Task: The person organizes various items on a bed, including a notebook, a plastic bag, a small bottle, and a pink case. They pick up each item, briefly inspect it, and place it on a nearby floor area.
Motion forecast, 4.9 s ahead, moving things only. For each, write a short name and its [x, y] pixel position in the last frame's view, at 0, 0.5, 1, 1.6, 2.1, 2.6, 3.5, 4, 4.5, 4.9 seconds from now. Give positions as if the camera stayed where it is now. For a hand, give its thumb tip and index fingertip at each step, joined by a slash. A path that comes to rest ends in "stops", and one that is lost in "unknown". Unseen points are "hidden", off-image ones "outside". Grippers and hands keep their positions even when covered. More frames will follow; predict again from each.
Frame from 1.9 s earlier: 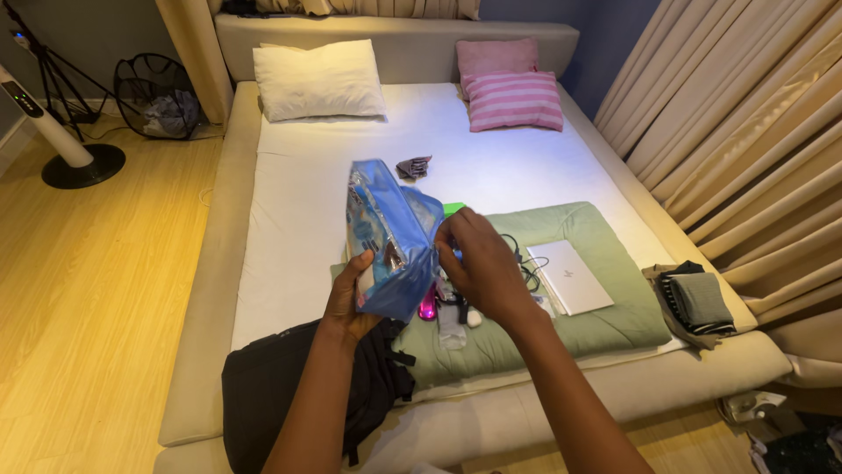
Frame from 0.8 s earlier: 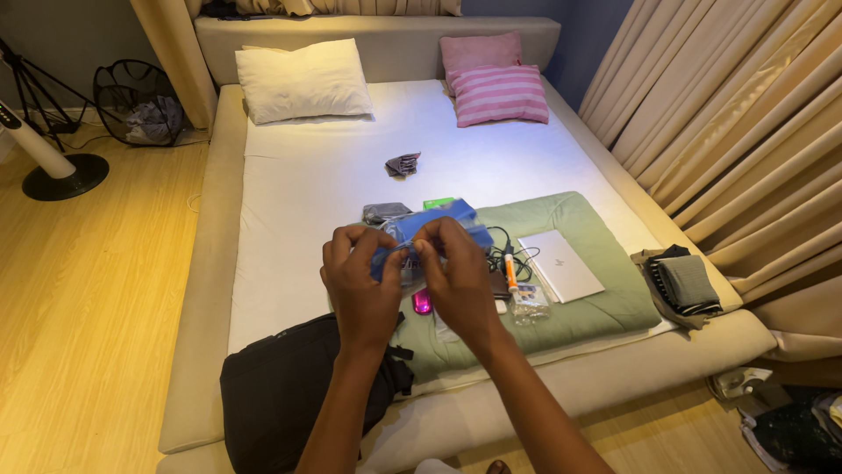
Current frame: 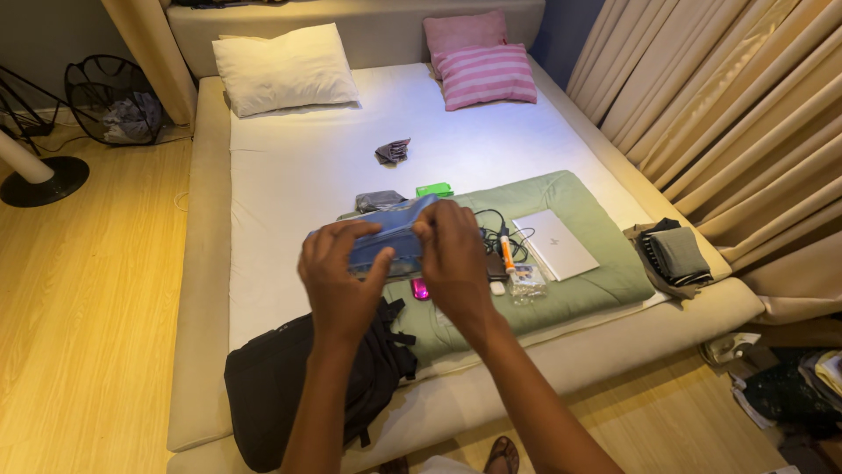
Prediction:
blue plastic sanitary pad pack: [388, 240] [357, 253] [352, 275] [563, 250] [778, 297] outside outside outside outside outside
left hand: [385, 253]/[372, 232] [342, 271]/[334, 272] [318, 261]/[305, 263] [556, 223]/[549, 223] [817, 262]/[805, 265] outside outside outside outside outside
right hand: [417, 222]/[428, 228] [383, 239]/[397, 238] [392, 242]/[391, 249] [642, 233]/[597, 217] [834, 303]/outside outside outside outside outside outside

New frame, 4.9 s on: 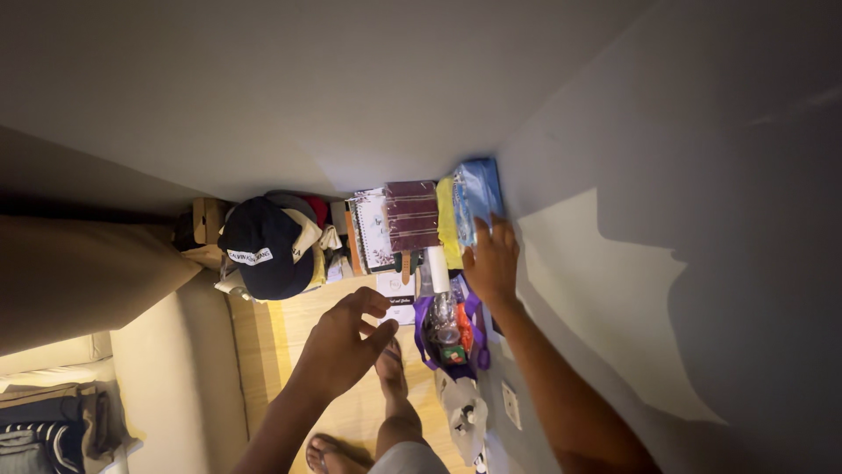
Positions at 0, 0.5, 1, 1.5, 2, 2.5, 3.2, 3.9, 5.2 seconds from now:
left hand: [391, 327]/[383, 310] [395, 325]/[388, 312] [431, 305]/[430, 293] [445, 312]/[448, 298] [441, 314]/[441, 298] [437, 309]/[438, 293] [297, 361]/[294, 340] outside unknown
right hand: [468, 249]/[478, 216] [467, 269]/[465, 269] [472, 301]/[472, 304] [473, 305]/[473, 305] [476, 321]/[472, 315] [469, 299]/[469, 296] [342, 294]/[335, 294] outside outside

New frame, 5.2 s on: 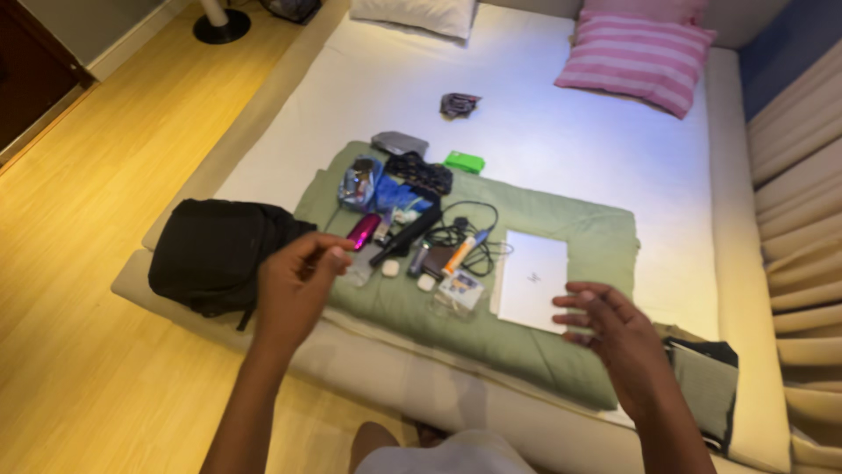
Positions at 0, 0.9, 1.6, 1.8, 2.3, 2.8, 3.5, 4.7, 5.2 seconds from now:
small round white container: [391, 267] [391, 267] [391, 267] [391, 267] [395, 270] [400, 273] [421, 447] outside outside
left hand: [338, 253]/[347, 250] [277, 196]/[288, 199] [342, 238]/[344, 236] [373, 244]/[374, 239] [394, 267]/[404, 238] [407, 270]/[395, 272] [430, 432]/[425, 446] outside outside
right hand: [589, 297]/[569, 293] [388, 204]/[386, 210] [373, 181]/[372, 186] [391, 206]/[391, 212] [408, 238]/[403, 240] [420, 277]/[423, 281] [422, 454]/[425, 450] outside outside

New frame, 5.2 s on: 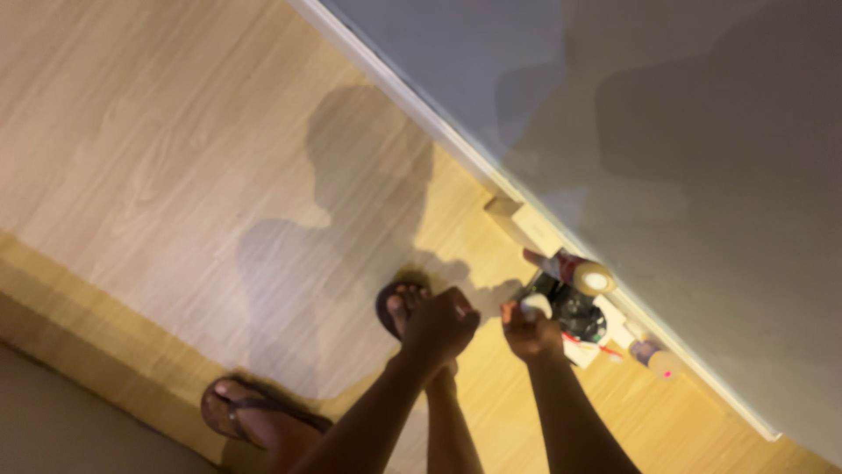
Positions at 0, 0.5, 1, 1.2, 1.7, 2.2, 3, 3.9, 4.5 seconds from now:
small round white container: [534, 307] [546, 272] [558, 289] stops
left hand: [472, 314]/[464, 310] [476, 286]/[463, 276] [474, 278]/[467, 279] [425, 258]/[428, 266] [12, 445]/[43, 421] outside outside outside outside
right hand: [534, 309]/[526, 302] [541, 272]/[540, 266] [536, 280]/[528, 276] [503, 269]/[487, 267] [232, 282]/[180, 288] outside outside unknown

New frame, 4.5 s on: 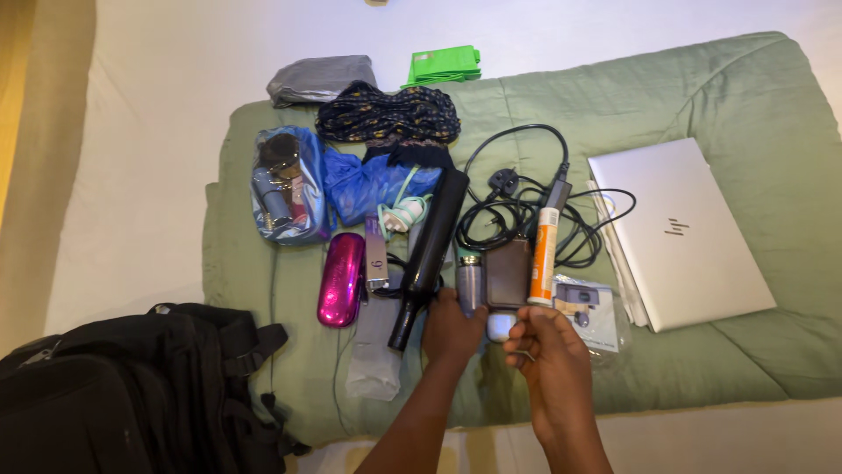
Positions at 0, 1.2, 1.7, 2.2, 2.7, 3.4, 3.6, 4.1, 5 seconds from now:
blue bottle with teal and silver cap: [471, 282] [512, 341] [548, 365] [599, 448] outside outside outside outside outside
grey perfume bottle with black ring cap: [424, 237] [425, 238] [423, 254] [454, 314] outside outside outside outside outside
long black hair styling tool: [430, 250] [463, 248] [451, 244] [451, 244] [451, 244] hidden hidden hidden hidden
left hand: [486, 312]/[458, 303] [439, 254]/[419, 233] [428, 263]/[404, 270] [452, 318]/[447, 302] outside outside outside outside outside
right hand: [538, 315]/[525, 317] [501, 318]/[504, 321] [538, 335]/[534, 332] [606, 412]/[589, 392] outside outside outside outside outside

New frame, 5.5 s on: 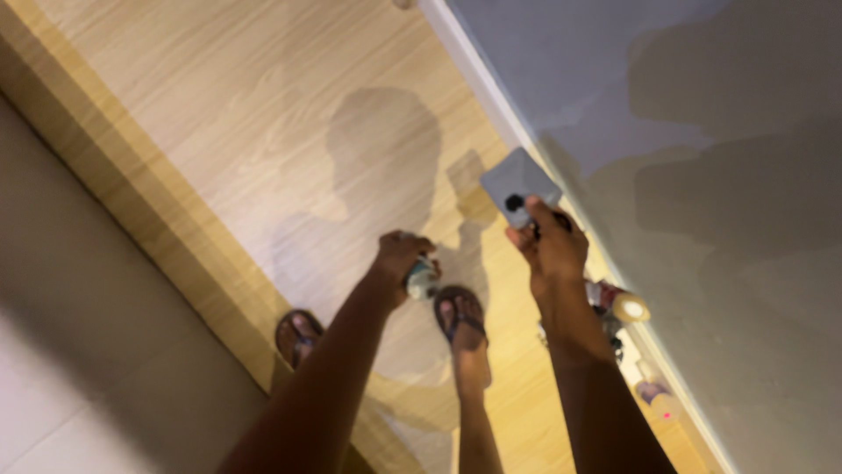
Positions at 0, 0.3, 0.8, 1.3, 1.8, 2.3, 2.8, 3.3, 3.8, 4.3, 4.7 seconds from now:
blue bottle with teal and silver cap: [421, 275] [416, 255] [420, 237] [410, 245] [401, 227] [404, 224] [409, 209] [395, 198] [425, 198] [512, 175] [509, 163]
grey perfume bottle with black ring cap: [521, 190] [503, 178] [512, 199] [497, 204] [522, 184] [524, 176] [506, 178] [509, 185] [509, 185] hidden hidden
left hand: [434, 244]/[419, 239] [425, 223]/[419, 221] [427, 207]/[423, 208] [410, 213]/[401, 204] [402, 200]/[397, 194] [400, 197]/[396, 190] [404, 189]/[381, 190] [395, 190]/[360, 191] [424, 194]/[401, 181] [390, 211]/[385, 202] [363, 221]/[367, 212]
right hand: [531, 203]/[536, 211] [512, 194]/[521, 203] [515, 211]/[524, 210] [500, 223]/[511, 212] [525, 190]/[530, 186] [529, 185]/[541, 184] [519, 193]/[523, 180] [412, 208]/[422, 186] [456, 217]/[456, 216] [513, 179]/[534, 173] [508, 166]/[532, 144]

